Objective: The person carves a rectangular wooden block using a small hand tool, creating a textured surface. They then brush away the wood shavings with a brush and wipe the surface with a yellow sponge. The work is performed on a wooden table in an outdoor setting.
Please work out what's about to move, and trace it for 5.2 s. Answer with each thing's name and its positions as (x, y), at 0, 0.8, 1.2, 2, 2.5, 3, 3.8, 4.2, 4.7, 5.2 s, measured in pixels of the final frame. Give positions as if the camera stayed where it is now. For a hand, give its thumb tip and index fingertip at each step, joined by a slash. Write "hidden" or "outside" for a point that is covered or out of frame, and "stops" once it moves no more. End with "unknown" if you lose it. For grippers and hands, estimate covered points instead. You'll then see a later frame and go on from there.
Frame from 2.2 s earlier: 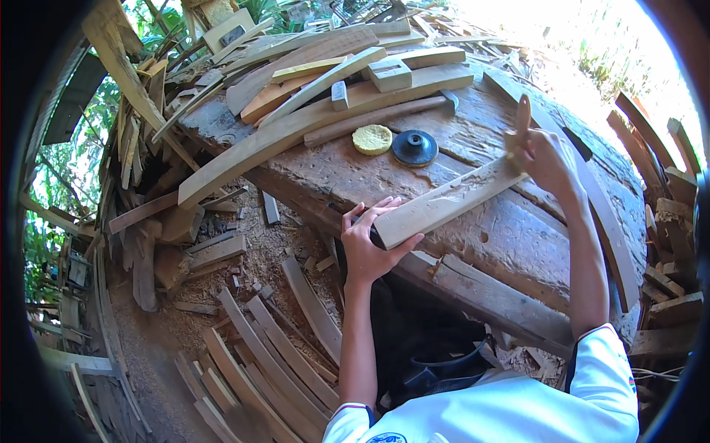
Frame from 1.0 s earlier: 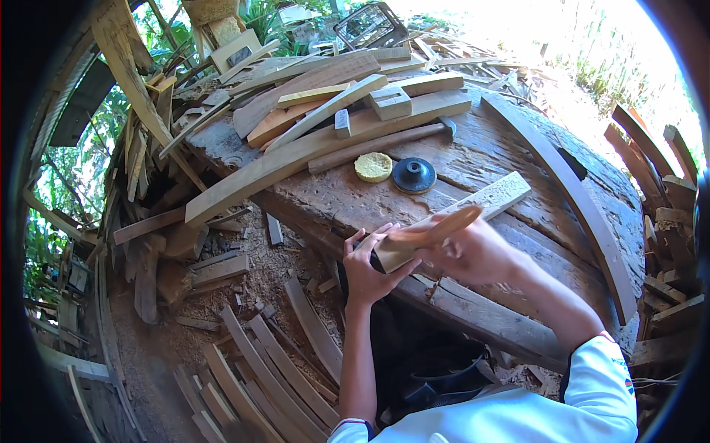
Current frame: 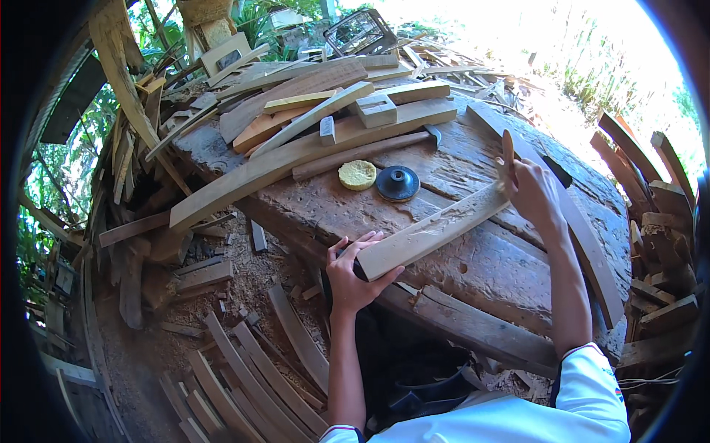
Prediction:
paintbrush with orange wooden handle: (507, 164) (489, 175) (432, 219) (503, 172) (433, 220) (391, 269) (378, 263) (489, 171) (454, 197) (410, 254)
carved rectangular wooden block: (435, 230) (428, 236) (419, 241) (431, 234) (417, 241) (436, 228) (436, 225) (425, 237) (428, 236) (440, 228)
right hand: (501, 175)/(497, 171) (487, 185)/(483, 175) (442, 239)/(426, 226) (500, 188)/(495, 180) (438, 237)/(427, 229) (409, 270)/(389, 250) (402, 271)/(383, 247) (490, 181)/(487, 171) (460, 218)/(448, 208) (417, 277)/(402, 257)

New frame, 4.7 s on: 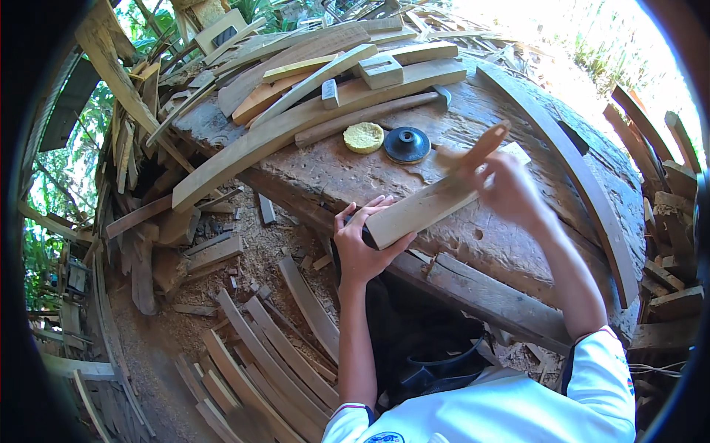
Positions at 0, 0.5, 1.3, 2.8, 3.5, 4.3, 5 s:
paintbrush with orange wooden handle: (470, 158) (425, 218) (492, 150) (541, 133) (406, 173) (510, 191) (502, 187)
carved rectangular wooden block: (444, 199) (456, 190) (438, 203) (428, 183) (431, 199) (411, 202) (408, 203)
left hand: (412, 234)/(389, 207) (414, 233)/(390, 208) (411, 233)/(386, 209) (380, 207)/(339, 162) (431, 168)/(415, 166) (510, 202)/(503, 188) (504, 195)/(501, 188)
right hand: (477, 181)/(464, 170) (432, 243)/(417, 221) (486, 165)/(484, 161) (537, 140)/(533, 134) (488, 225)/(488, 175) (477, 241)/(493, 170) (477, 243)/(494, 171)

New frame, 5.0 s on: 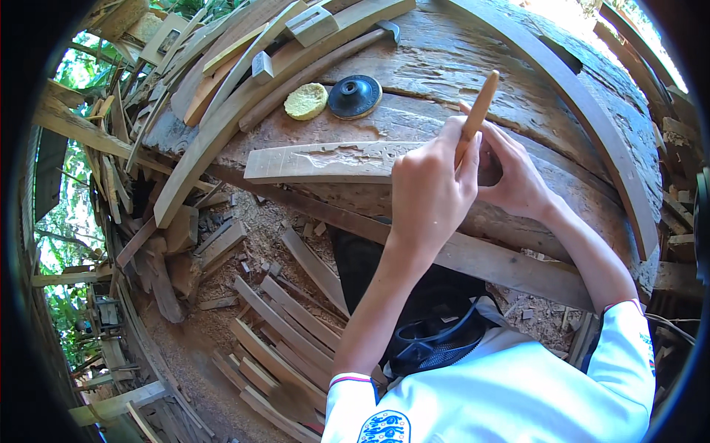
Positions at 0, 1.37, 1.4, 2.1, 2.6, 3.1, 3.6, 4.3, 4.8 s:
paintbrush with orange wooden handle: (472, 124) (453, 145) (448, 144) (471, 149) (277, 139) (308, 135) (471, 142) (438, 129) (287, 143)
carved rectangular wooden block: (364, 163) (357, 162) (357, 161) (358, 161) (362, 160) (368, 159) (358, 158) (351, 158) (363, 158)
left hand: (475, 135)/(471, 126) (441, 141)/(437, 131) (459, 149)/(456, 138) (467, 151)/(464, 140) (287, 138)/(286, 128) (330, 131)/(329, 127) (463, 149)/(459, 131) (422, 140)/(424, 131) (299, 133)/(298, 121)

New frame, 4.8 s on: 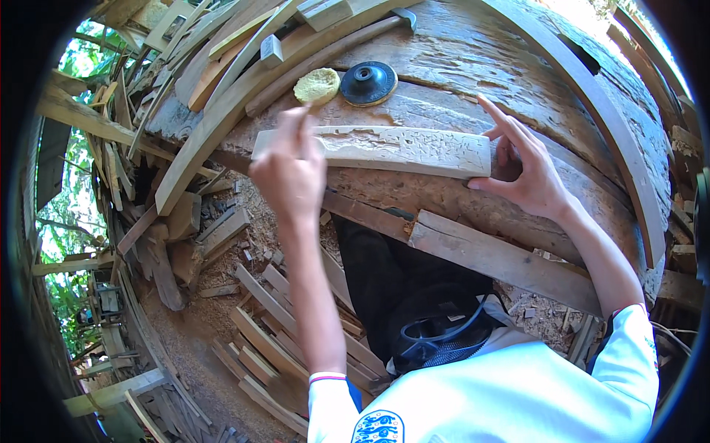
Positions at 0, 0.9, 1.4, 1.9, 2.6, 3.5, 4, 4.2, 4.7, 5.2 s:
paintbrush with orange wooden handle: (295, 131) (466, 123) (289, 97) (316, 111) (369, 111) (250, 128) (415, 108) (250, 122) (451, 139) (461, 138)
carved rectangular wooden block: (375, 148) (372, 147) (379, 147) (379, 145) (401, 147) (375, 146) (357, 143) (373, 147) (366, 145) (363, 140)
left hand: (308, 121)/(307, 108) (472, 131)/(471, 121) (299, 106)/(296, 104) (327, 108)/(325, 103) (393, 116)/(390, 111) (264, 117)/(260, 115) (448, 125)/(442, 116) (263, 112)/(259, 113) (467, 140)/(460, 124) (452, 144)/(460, 121)

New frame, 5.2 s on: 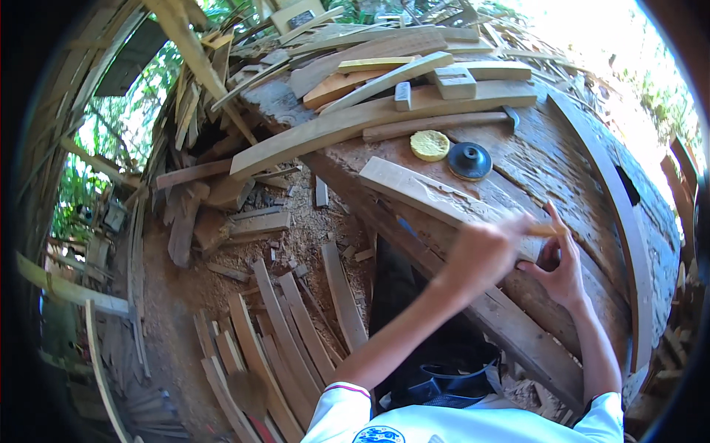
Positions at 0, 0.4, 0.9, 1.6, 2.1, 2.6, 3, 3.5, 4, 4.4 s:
paintbrush with orange wooden handle: (527, 229) (393, 166) (540, 234) (546, 250) (549, 247) (367, 151) (553, 191) stops
carved rectangular wooden block: (446, 204) (452, 209) (451, 206) (453, 207) (452, 208) (451, 209) (459, 215) (454, 211) (449, 205) (447, 205)
round yellow sponge: (429, 145) (429, 145) (429, 145) (429, 145) (429, 145) (429, 145) (429, 145) (445, 142) (486, 222) (495, 221)
left hand: (516, 232)/(528, 217) (406, 164)/(406, 156) (545, 240)/(551, 224) (546, 246)/(556, 233) (540, 252)/(554, 236) (371, 147)/(368, 141) (506, 177)/(512, 130) (447, 152)/(441, 149) (486, 247)/(497, 227) (516, 251)/(507, 219)
right hand: (524, 268)/(551, 203) (520, 269)/(549, 202) (525, 266)/(552, 202) (520, 268)/(551, 203) (522, 264)/(553, 201) (516, 267)/(546, 201) (519, 269)/(538, 209) stops

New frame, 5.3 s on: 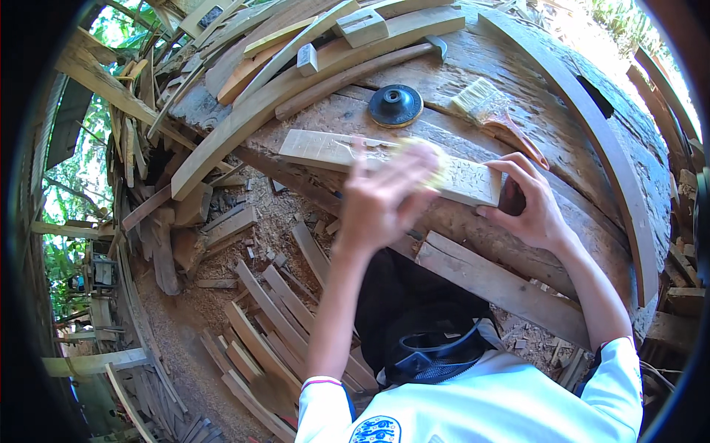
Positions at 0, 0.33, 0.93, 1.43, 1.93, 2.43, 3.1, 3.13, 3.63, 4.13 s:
carved rectangular wooden block: (379, 161) (388, 166) (388, 165) (392, 165) (388, 160) (396, 162) (391, 160) (390, 160) (452, 174) (393, 165)
round yellow sponge: (417, 164) (342, 145) (315, 142) (354, 148) (426, 169) (484, 186) (474, 181) (476, 183) (417, 153) (306, 143)
left hand: (433, 186)/(429, 163) (364, 153)/(354, 137) (328, 141)/(325, 134) (364, 159)/(364, 148) (440, 193)/(439, 173) (507, 223)/(499, 190) (493, 211)/(478, 178) (503, 219)/(490, 182) (448, 175)/(435, 155) (322, 147)/(315, 133)
right hand: (485, 213)/(488, 166) (480, 216)/(484, 169) (477, 216)/(481, 167) (478, 217)/(492, 134) (479, 220)/(496, 132) (484, 210)/(493, 131) (482, 212)/(494, 131) (483, 211)/(494, 131) (482, 211)/(495, 132) (478, 214)/(489, 132)

